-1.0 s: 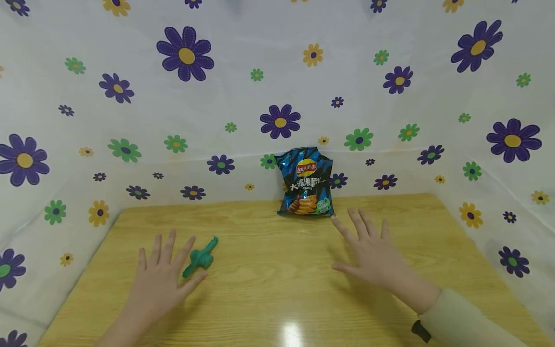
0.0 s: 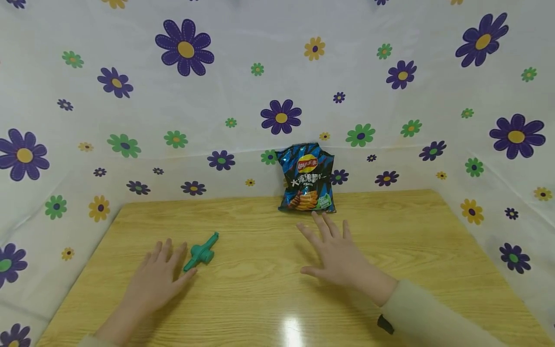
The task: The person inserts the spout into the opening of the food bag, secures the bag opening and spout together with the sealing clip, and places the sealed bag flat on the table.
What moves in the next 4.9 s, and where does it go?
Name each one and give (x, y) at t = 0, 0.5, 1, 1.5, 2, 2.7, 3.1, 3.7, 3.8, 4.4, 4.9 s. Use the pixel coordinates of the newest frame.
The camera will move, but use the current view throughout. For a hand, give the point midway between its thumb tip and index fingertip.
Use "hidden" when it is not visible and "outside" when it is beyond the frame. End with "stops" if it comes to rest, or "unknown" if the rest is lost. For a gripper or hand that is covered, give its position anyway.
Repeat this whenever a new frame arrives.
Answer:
green plastic spout with cap: (205, 255) (206, 255) (204, 255) (210, 253) (229, 243) (253, 240) (267, 243) (277, 246) stops
green hinged sealing clip: (210, 243) (211, 243) (216, 247) (222, 246) (241, 237) (267, 233) (282, 237) (292, 241) stops
left hand: (190, 251) (192, 251) (191, 249) (197, 244) (215, 236) (239, 232) (252, 235) (261, 236) (262, 237) (262, 238) (266, 239)

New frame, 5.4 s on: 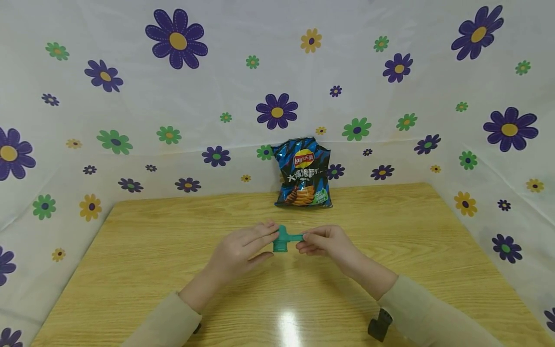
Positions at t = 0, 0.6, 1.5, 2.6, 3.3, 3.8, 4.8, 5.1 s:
green plastic spout with cap: (280, 242) (280, 247) (279, 249) (271, 234) (273, 237) (273, 236) (269, 232) (261, 226)
green hinged sealing clip: (292, 238) (292, 240) (292, 243) (280, 247) (280, 251) (280, 251) (263, 252) (256, 251)
left hand: (268, 240) (273, 243) (274, 243) (266, 230) (268, 235) (268, 234) (264, 228) (259, 223)
right hand: (292, 233) (288, 237) (288, 240) (282, 242) (286, 239) (286, 240) (284, 250) (283, 252)

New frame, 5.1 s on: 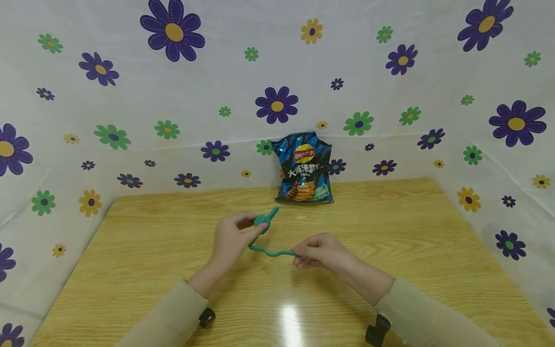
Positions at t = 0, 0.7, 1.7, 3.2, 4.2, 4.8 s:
green plastic spout with cap: (261, 223) (266, 224) (271, 222) (273, 227) (281, 234) (282, 232)
green hinged sealing clip: (256, 248) (258, 248) (265, 242) (262, 250) (266, 255) (267, 254)
left hand: (258, 219) (261, 221) (265, 219) (267, 225) (276, 231) (276, 230)
right hand: (283, 248) (284, 248) (285, 238) (288, 232) (292, 220) (291, 219)

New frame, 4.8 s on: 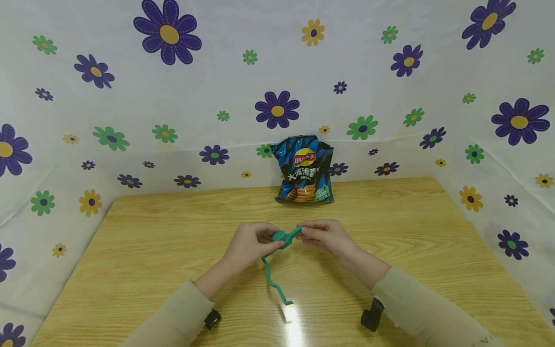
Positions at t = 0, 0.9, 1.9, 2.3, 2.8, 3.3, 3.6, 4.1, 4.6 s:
green hinged sealing clip: (265, 259) (267, 255) (291, 243) (310, 238) (331, 234) (344, 234) (346, 234) (349, 230) (351, 228)
right hand: (291, 224) (293, 222) (316, 218) (332, 217) (353, 214) (363, 215) (367, 216) (371, 217) (374, 218)

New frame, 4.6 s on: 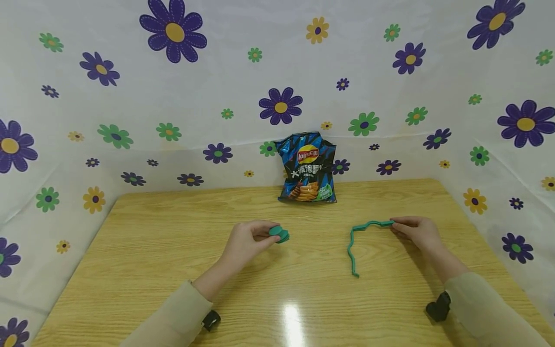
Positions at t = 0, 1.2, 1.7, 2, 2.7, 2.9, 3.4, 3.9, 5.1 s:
right hand: (377, 219) (378, 220) (378, 216) (374, 211) (356, 198) (350, 193) (334, 184) (324, 171) (308, 163)

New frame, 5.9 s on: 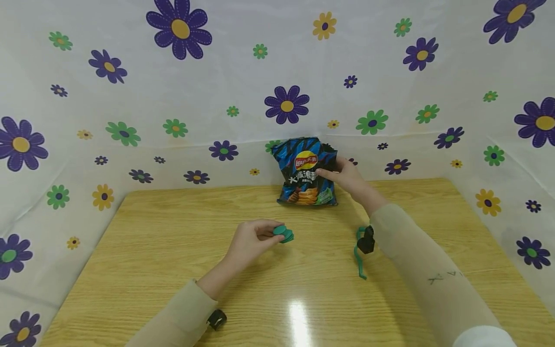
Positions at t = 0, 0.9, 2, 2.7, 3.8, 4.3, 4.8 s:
green plastic spout with cap: (284, 233) (282, 233) (284, 234) (286, 240) (304, 205) (320, 187) (327, 190)
blue Lay's chip bag: (305, 173) (300, 177) (299, 196) (300, 214) (301, 228) stops
left hand: (275, 228) (274, 228) (275, 230) (279, 236) (295, 201) (312, 185) (319, 187)
right hand: (310, 164) (314, 168) (314, 183) (316, 202) (314, 212) stops

